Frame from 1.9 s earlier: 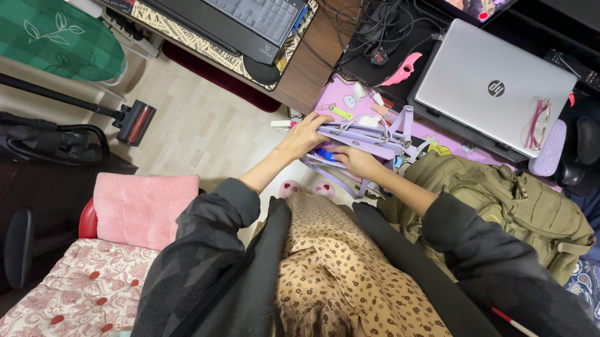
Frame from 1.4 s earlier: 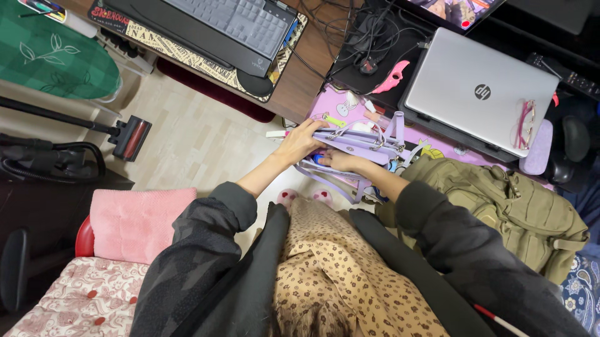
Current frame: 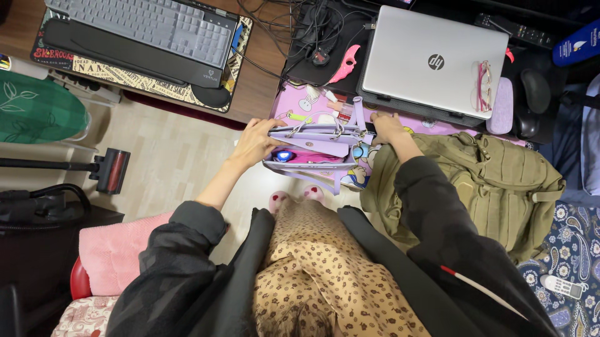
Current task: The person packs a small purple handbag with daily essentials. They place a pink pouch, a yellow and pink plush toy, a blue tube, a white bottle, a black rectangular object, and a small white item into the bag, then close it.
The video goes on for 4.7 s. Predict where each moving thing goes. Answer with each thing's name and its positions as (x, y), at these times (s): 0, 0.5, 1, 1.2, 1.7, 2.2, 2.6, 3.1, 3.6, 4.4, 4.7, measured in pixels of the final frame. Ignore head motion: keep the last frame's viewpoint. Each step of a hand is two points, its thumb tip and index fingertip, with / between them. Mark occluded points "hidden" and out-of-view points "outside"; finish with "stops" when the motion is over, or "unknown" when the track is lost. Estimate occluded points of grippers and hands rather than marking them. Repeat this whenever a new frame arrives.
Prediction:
flat black rectangular object: hidden (376, 121) (325, 162) (301, 152) hidden hidden hidden (300, 159) stops
light blue packet: hidden hidden hidden hidden hidden hidden hidden hidden hidden (348, 158) (319, 155)
left hand: (278, 147)/(286, 143) (291, 150)/(291, 145) (292, 141)/(294, 137) (292, 143)/(294, 139) (292, 144)/(293, 140) (291, 145)/(293, 142) (291, 145)/(293, 141) (286, 145)/(295, 141) (286, 146)/(296, 141) (290, 144)/(314, 141) (293, 139)/(316, 138)
right hand: (376, 147)/(373, 121) (382, 124)/(383, 117) (348, 173)/(342, 157) (326, 161)/(319, 154) (308, 155)/(302, 150) (303, 165)/(307, 158) (302, 166)/(298, 157) (373, 143)/(371, 138) (353, 158)/(350, 141) (352, 162)/(347, 145) (339, 164)/(324, 153)

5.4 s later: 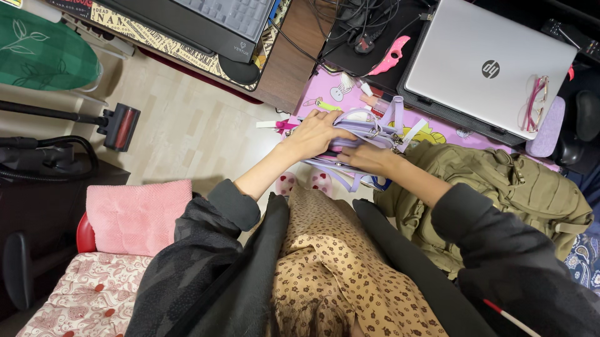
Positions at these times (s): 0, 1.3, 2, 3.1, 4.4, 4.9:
small purple handbag: (349, 139) (350, 139) (348, 145) (352, 150) (347, 147) (344, 146)
left hand: (328, 138)/(353, 137) (329, 139)/(348, 135) (348, 172)/(366, 146) (353, 176)/(350, 173) (352, 159)/(352, 157) (349, 156)/(349, 154)
right hand: (354, 160)/(348, 157) (360, 157)/(355, 150) (367, 197)/(359, 188) (383, 194)/(376, 193) (362, 172)/(365, 170) (364, 174)/(361, 167)

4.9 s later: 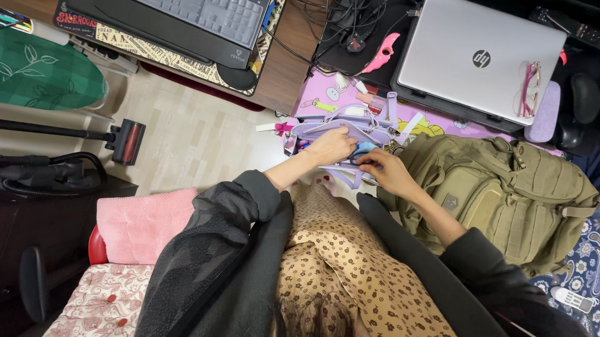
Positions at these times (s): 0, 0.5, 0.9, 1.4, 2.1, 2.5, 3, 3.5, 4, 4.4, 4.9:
small purple handbag: (341, 142) (342, 140) (342, 140) (342, 139) (341, 139) (338, 137) (336, 140) (335, 136) stops
light blue packet: (366, 148) (363, 150) (364, 146) (358, 149) (353, 156) (344, 151) hidden hidden hidden hidden hidden
olive green backpack: (495, 199) (495, 199) (495, 199) (495, 199) (495, 199) (495, 199) (495, 199) (495, 199) (516, 206) (535, 205) (538, 206)
teal tube with clear cap: hidden hidden hidden hidden hidden hidden hidden hidden (425, 134) (425, 134) (437, 135)
pink checkered pouch: hidden hidden hidden hidden hidden hidden hidden hidden (425, 157) (440, 157) (457, 154)
left hand: (347, 152)/(346, 151) (348, 152)/(347, 151) (347, 150)/(345, 150) (346, 149)/(346, 148) (334, 155)/(334, 156) (332, 154)/(331, 153) (326, 152)/(324, 151) (356, 155)/(353, 156) (392, 184)/(392, 181) (421, 160)/(421, 144) (447, 169)/(450, 131)
right hand: (362, 169)/(358, 162) (378, 165)/(362, 154) (359, 161)/(355, 155) (370, 159)/(361, 154) (376, 165)/(370, 152) (358, 156)/(354, 152) (335, 157)/(334, 155) (426, 145)/(453, 157) (435, 171)/(460, 165) (482, 185)/(505, 168) (487, 192)/(513, 175)

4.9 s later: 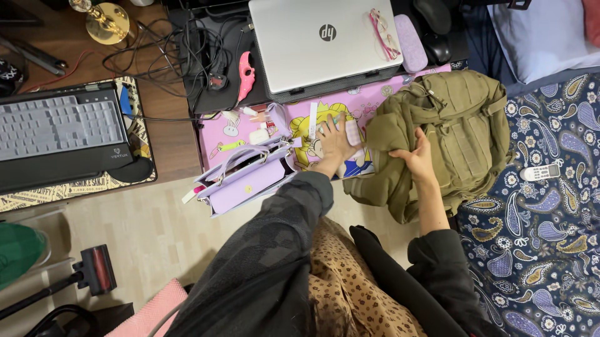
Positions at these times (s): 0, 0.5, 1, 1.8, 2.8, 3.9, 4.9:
olive green backpack: (436, 140) (439, 142) (410, 137) stops
teal tube with clear cap: (336, 121) (301, 121) (303, 116) (284, 120) (273, 184) hidden hidden
pink checkered pouch: (352, 134) (322, 139) (330, 140) hidden hidden hidden hidden
left hand: (360, 145)/(340, 114) (337, 143)/(311, 125) (343, 134)/(310, 116) (284, 141)/(274, 116) (210, 206)/(212, 194) (244, 213)/(228, 180) (214, 198)/(209, 177)
right hand: (391, 153)/(401, 127) (372, 147)/(385, 130) (328, 146)/(338, 131) (303, 142)/(310, 131) (278, 185)/(272, 181) (281, 183)/(271, 185) (270, 204)/(263, 203)

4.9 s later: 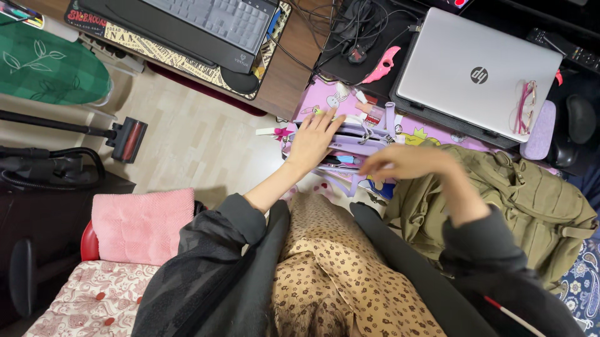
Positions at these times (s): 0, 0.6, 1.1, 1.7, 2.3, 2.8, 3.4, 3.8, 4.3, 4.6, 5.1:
small purple handbag: (342, 147) (331, 151) (335, 151) (336, 153) (339, 149) (337, 148) (336, 148) (333, 150) stops
white-capped lip gloss tubes: (373, 116) (357, 96) (363, 96) hidden hidden hidden hidden hidden hidden hidden hidden
peach cosmetic tube: (366, 108) (366, 108) (366, 108) (366, 108) (366, 108) (366, 108) (366, 108) (366, 108) (359, 112) (376, 106) (365, 159)
left hand: (327, 141)/(341, 121) (321, 152)/(333, 141) (340, 145)/(333, 133) (340, 143)/(328, 134) (344, 139)/(331, 131) (344, 138)/(331, 131) (341, 141)/(329, 132) (338, 141)/(326, 133) (338, 138)/(329, 129) (338, 139)/(329, 126) (340, 164)/(342, 161)
right hand: (376, 178)/(365, 173) (359, 116)/(359, 115) (363, 104)/(368, 93) (369, 171)/(366, 167) (360, 167)/(360, 168) (363, 162)/(366, 163) (353, 168)/(348, 170) (357, 110)/(364, 107) (355, 119)/(356, 112) (381, 96)/(383, 79) (379, 174)/(365, 161)

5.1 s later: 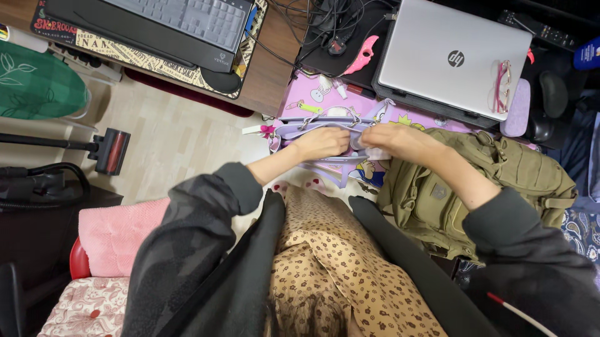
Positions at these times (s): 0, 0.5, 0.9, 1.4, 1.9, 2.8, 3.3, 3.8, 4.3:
small purple handbag: (324, 140) (330, 140) (330, 140) (329, 140) (329, 141) (316, 127) (316, 135) (312, 136) (306, 138)
small clear bottle with white cap: (340, 90) (340, 90) (340, 90) (340, 90) (340, 90) (326, 87) (337, 138) (296, 138) (287, 139)
left hand: (337, 149)/(339, 147) (341, 154)/(356, 153) (338, 153)/(339, 149) (334, 153)/(333, 150) (341, 155)/(348, 151) (288, 131)/(294, 125) (287, 118)/(275, 116) (298, 150)/(289, 156) (311, 152)/(301, 150)
right hand: (377, 154)/(362, 142) (374, 164)/(369, 157) (369, 157)/(369, 155) (377, 155)/(360, 149) (382, 160)/(364, 157) (336, 96)/(343, 93) (371, 143)/(354, 133) (314, 142)/(302, 129) (310, 143)/(296, 129)

